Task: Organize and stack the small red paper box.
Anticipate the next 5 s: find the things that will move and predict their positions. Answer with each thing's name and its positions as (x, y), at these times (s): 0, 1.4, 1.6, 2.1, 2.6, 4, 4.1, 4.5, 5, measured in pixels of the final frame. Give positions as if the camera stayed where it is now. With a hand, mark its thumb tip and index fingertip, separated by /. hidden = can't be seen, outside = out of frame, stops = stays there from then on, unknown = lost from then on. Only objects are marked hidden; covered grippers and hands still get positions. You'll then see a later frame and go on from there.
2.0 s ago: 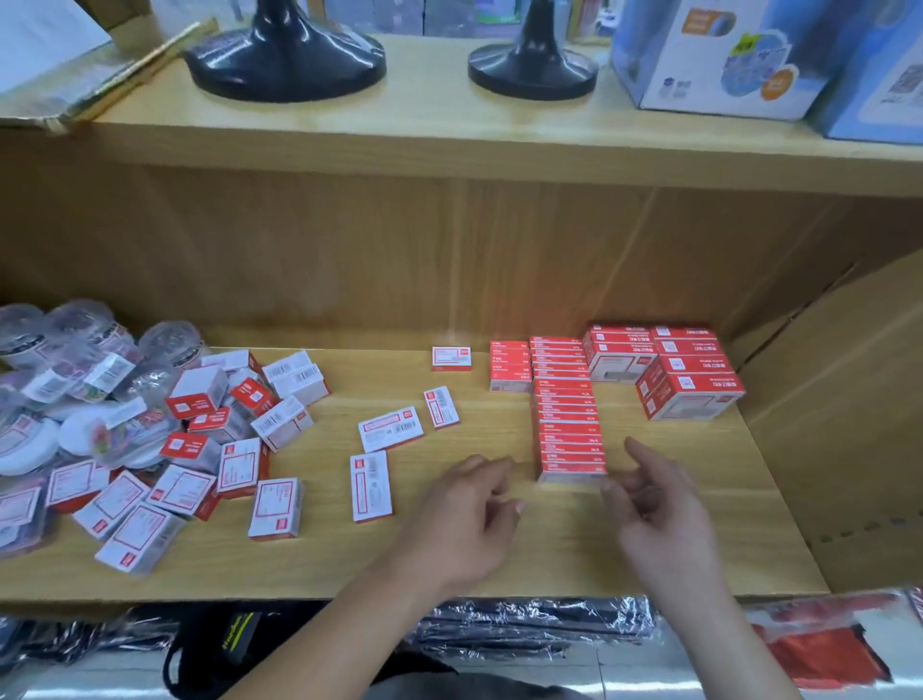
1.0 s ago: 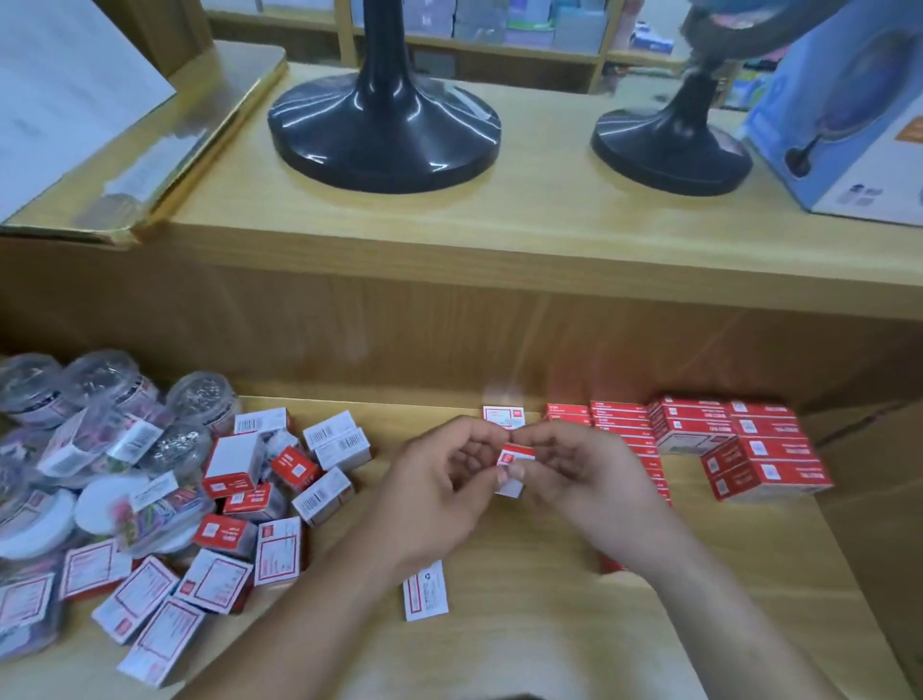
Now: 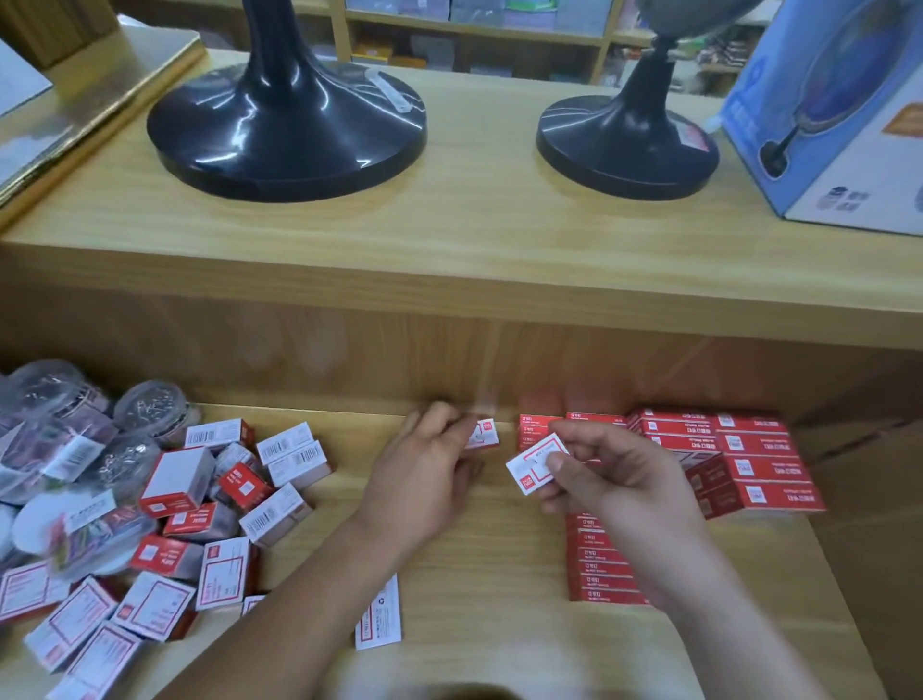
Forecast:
small red and white staple box: (537, 463) (541, 476) stops
small red and white staple box: (482, 433) (527, 491) (534, 487) (543, 495) stops
flat red and white staple box: (389, 530) (389, 530) (389, 530) (389, 530) (394, 531) (487, 583) (487, 583) (479, 599) (521, 663)
flat red and white staple box: (379, 615) (379, 615) (379, 615) (379, 615) (375, 611) (501, 650) (491, 649) (578, 664) (632, 646)
left hand: (472, 465)/(474, 427) (523, 504)/(502, 493) (535, 496)/(510, 490) (529, 497)/(503, 460) (378, 606)/(340, 594) (499, 668)/(504, 595) (486, 646)/(499, 602) (473, 630)/(477, 589) (502, 668)/(514, 647)
right hand: (553, 460)/(549, 431) (569, 478)/(575, 464) (603, 479)/(602, 468) (593, 517)/(600, 482) (431, 549)/(421, 524) (521, 674)/(528, 672) (502, 693)/(518, 629) (586, 675)/(611, 675) (639, 657)/(672, 631)

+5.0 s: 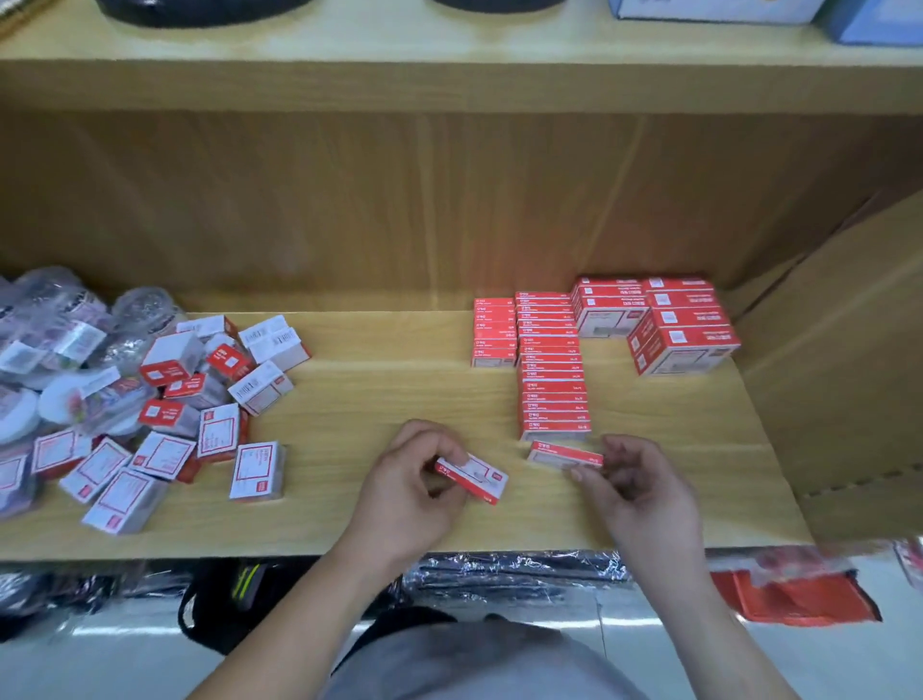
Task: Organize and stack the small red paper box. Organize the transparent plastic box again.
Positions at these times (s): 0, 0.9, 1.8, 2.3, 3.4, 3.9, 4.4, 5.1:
flat red and white staple box: (472, 478) (520, 480) (557, 451) (559, 453) (559, 453) (559, 453) hidden hidden
red and white paper clip box: (257, 471) (257, 471) (257, 471) (257, 471) (289, 440) (294, 368) (254, 375) (254, 375)
jar with white lid: hidden hidden hidden hidden (114, 417) (114, 417) (95, 410) (64, 398)
clear rectangular case of colored clips: (109, 399) (109, 399) (109, 399) (109, 399) (109, 399) (109, 399) (99, 388) (82, 369)
flat clear case with red and white label: outside outside outside outside outside outside outside (27, 479)
red and white paper clip box: (95, 469) (95, 469) (95, 469) (95, 469) (95, 469) (95, 469) (95, 469) (154, 459)
red and white paper clip box: (124, 501) (124, 501) (124, 501) (124, 501) (124, 501) (124, 501) (124, 501) (216, 466)
red and white paper clip box: (164, 456) (164, 456) (164, 456) (164, 456) (164, 456) (164, 456) (186, 439) (216, 415)
red and white paper clip box: (222, 432) (222, 432) (222, 432) (222, 432) (222, 432) (222, 432) (222, 432) (270, 377)
red and white paper clip box: (170, 358) (170, 358) (170, 358) (170, 358) (170, 358) (170, 358) (170, 358) (213, 313)
left hand: (460, 491)/(464, 465) (499, 485)/(492, 467) (531, 459)/(511, 424) (514, 477)/(508, 434) (288, 467)/(293, 452) (267, 430)/(275, 381) (24, 503)/outside (130, 510)/(89, 451)
right hand: (573, 471)/(600, 447) (578, 454)/(582, 442) (575, 460)/(573, 430) (598, 477)/(608, 445) (308, 453)/(292, 423) (306, 414)/(311, 376) (26, 577)/(3, 459) (182, 496)/(175, 434)

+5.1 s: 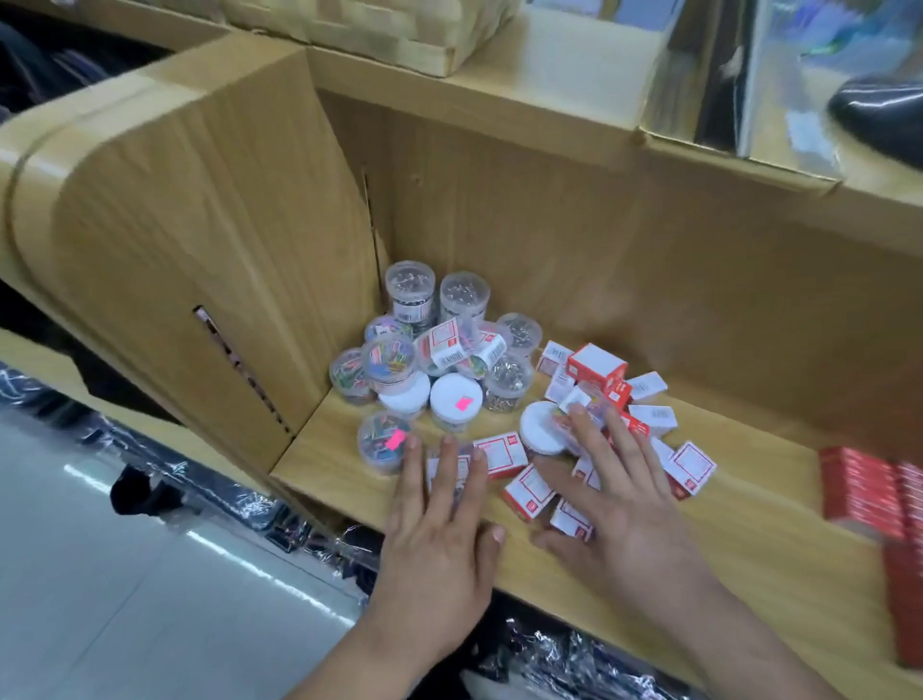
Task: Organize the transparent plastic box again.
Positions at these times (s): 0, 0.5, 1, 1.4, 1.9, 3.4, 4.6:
clear jar of colored clips with pink sticker: (385, 440) (408, 442) (429, 445) (452, 452) (470, 440) (506, 477) (506, 477)
clear jar of colored clips: (384, 331) (384, 331) (384, 331) (384, 331) (384, 331) (396, 353) (407, 295)
clear jar of colored clips: (352, 375) (352, 375) (352, 375) (352, 375) (351, 363) hidden (375, 321)
clear jar of silver clips: (411, 290) (411, 290) (411, 290) (411, 290) (411, 290) (411, 286) (505, 297)
jar with white lid: (545, 427) (597, 439) stops
clear rectangular case of colored clips: (581, 411) (627, 449) (620, 483) stops
flat clear case with red and white label: (450, 472) (505, 485) stops
red and white paper clip box: (500, 455) (500, 455) (533, 457) (551, 467) hidden hidden (593, 490)
red and white paper clip box: (529, 491) (549, 490) (550, 499) (550, 506) hidden hidden hidden
red and white paper clip box: (573, 520) (597, 516) hidden hidden hidden hidden hidden
left hand: (496, 531)/(477, 458) (494, 525)/(484, 461) (453, 519)/(437, 448) (467, 496)/(458, 447) (381, 408)/(361, 341) (390, 379)/(401, 358) (429, 317)/(423, 299)
right hand: (539, 537)/(541, 471) (579, 533)/(584, 488) (510, 537)/(529, 453) (534, 537)/(572, 493) (464, 451)/(485, 404) (397, 295)/(405, 258) (482, 316)/(494, 274)

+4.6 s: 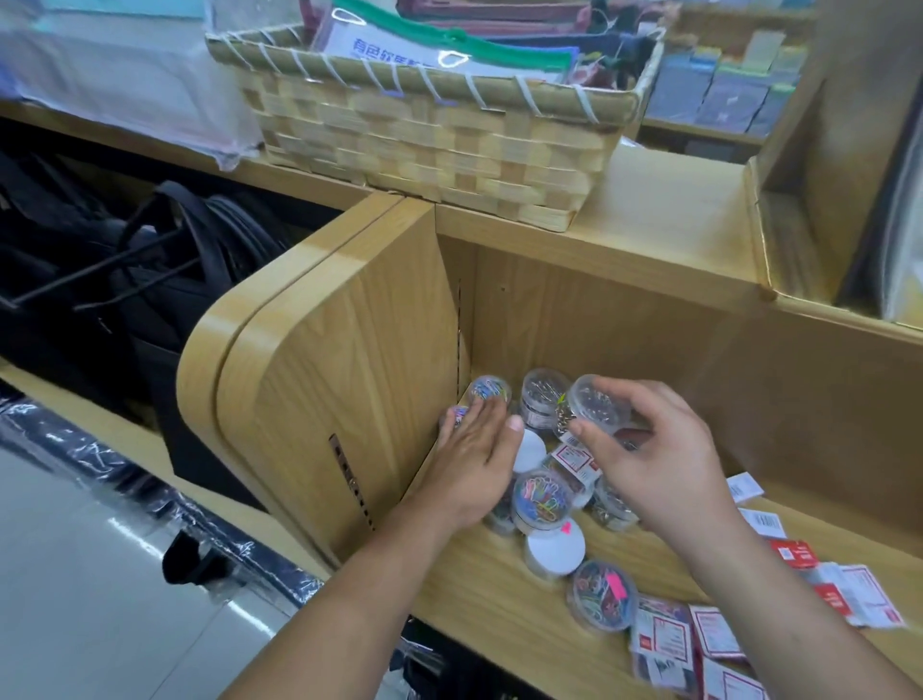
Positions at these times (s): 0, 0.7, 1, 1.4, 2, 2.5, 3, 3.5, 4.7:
clear jar of colored clips: (542, 499) (542, 499) (541, 500) (539, 500) (561, 475) (516, 386) (487, 386) (482, 376) (482, 376)
clear jar of colored clips: (502, 514) (502, 514) (502, 514) (502, 514) (508, 496) (458, 470) (465, 414) stops
clear jar of silver clips: (596, 407) (603, 425) (526, 486) (490, 579) (516, 578) (516, 578) (516, 578) (516, 578) (527, 580)
left hand: (514, 420)/(501, 396) (500, 470)/(504, 436) (541, 538)/(498, 447) (510, 622)/(487, 557) (529, 519)/(506, 494) (485, 478)/(453, 459) (478, 434)/(467, 426) (483, 460)/(466, 434) (539, 630)/(527, 539)
right hand: (576, 427)/(587, 386) (580, 444)/(596, 402) (505, 512)/(527, 458) (520, 522)/(539, 494) (547, 494)/(563, 464) (499, 405)/(517, 381) (493, 384)/(489, 388) (486, 407)/(484, 383) (592, 632)/(597, 557)

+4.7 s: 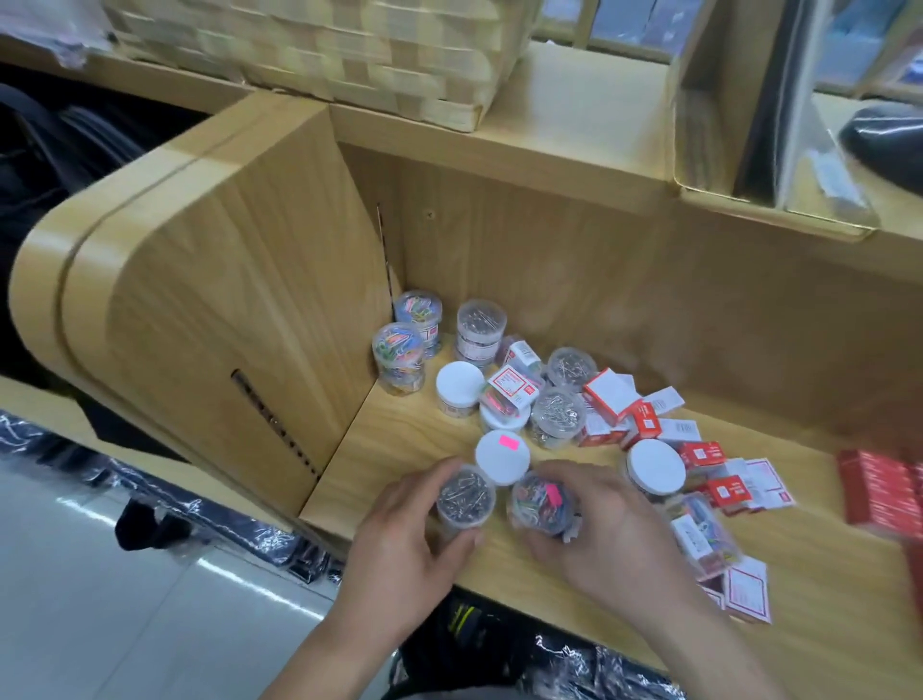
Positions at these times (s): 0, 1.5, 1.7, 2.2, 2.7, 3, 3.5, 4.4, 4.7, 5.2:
clear jar of colored clips with pink sticker: (544, 505) (377, 406) stops
clear jar of silver clips: (464, 499) (466, 500) (489, 511) (551, 522) (512, 525) (480, 452) (493, 423) (541, 391) (543, 383) (449, 438)
jar with white lid: (460, 387) (460, 387) (460, 387) (460, 387) (460, 387) (460, 387) (460, 387) (459, 388) (457, 424) (460, 414)
left hand: (477, 541)/(463, 462) (479, 518)/(474, 465) (495, 550)/(510, 491) (560, 561)/(562, 520) (517, 559)/(517, 507) (497, 491)/(470, 431) (480, 443)/(474, 403) (449, 438)/(458, 417) (456, 431)/(455, 433) (466, 470)/(445, 404)
right hand: (524, 537)/(530, 472) (499, 496)/(504, 486) (546, 541)/(546, 506) (679, 561)/(708, 541) (564, 508)/(562, 485) (504, 484)/(501, 431) (478, 443)/(501, 390) (529, 403)/(556, 375) (530, 397)/(559, 365) (459, 432)/(480, 415)

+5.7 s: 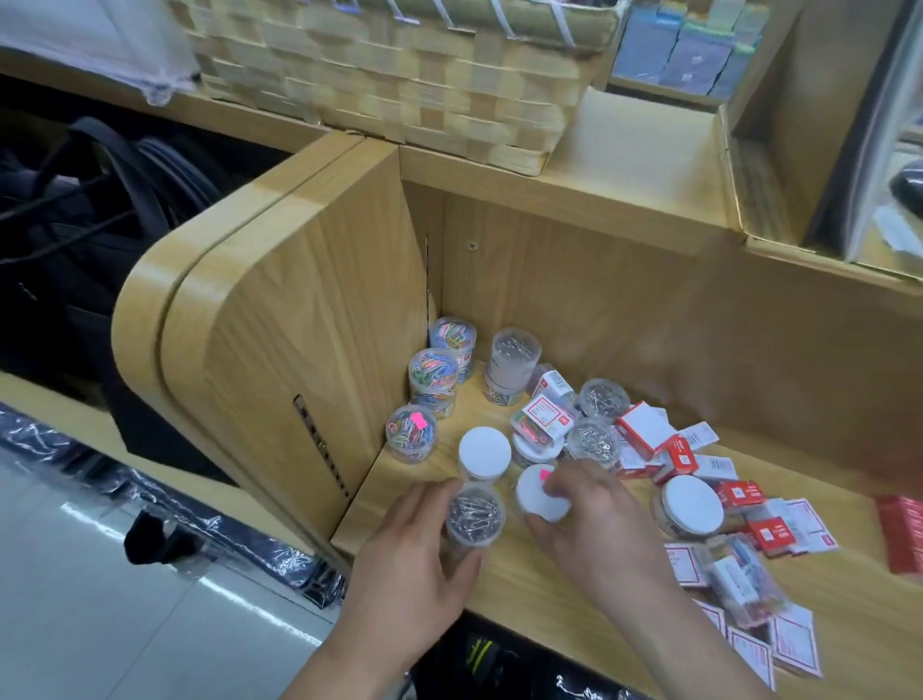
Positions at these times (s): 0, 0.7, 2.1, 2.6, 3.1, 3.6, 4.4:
clear jar of silver clips: (473, 518) (469, 502) (503, 514) (509, 522) stops
clear jar of silver clips: (603, 401) (603, 401) (603, 401) (603, 401) (638, 417) (504, 397) (484, 406)
clear jar of silver pins: (593, 443) (593, 443) (593, 443) (636, 493) (813, 468) (709, 425) (591, 426)
white-lidded jar with pink sticker: (542, 492) (565, 517) stops
small clear case with red and white label: (544, 421) (547, 423) (589, 469) (589, 469) (589, 469) (589, 469) hidden
left hand: (481, 558)/(470, 485) (483, 523)/(484, 464) (528, 528)/(526, 464) (599, 428)/(604, 402) (650, 438)/(643, 406) (514, 419)/(507, 380) (471, 427)/(473, 419)
right hand: (526, 517)/(545, 490) (521, 432)/(536, 382) (612, 398)/(608, 385) (605, 528)/(599, 464) (716, 494)/(755, 452) (645, 453)/(674, 408) (562, 449)/(581, 402)

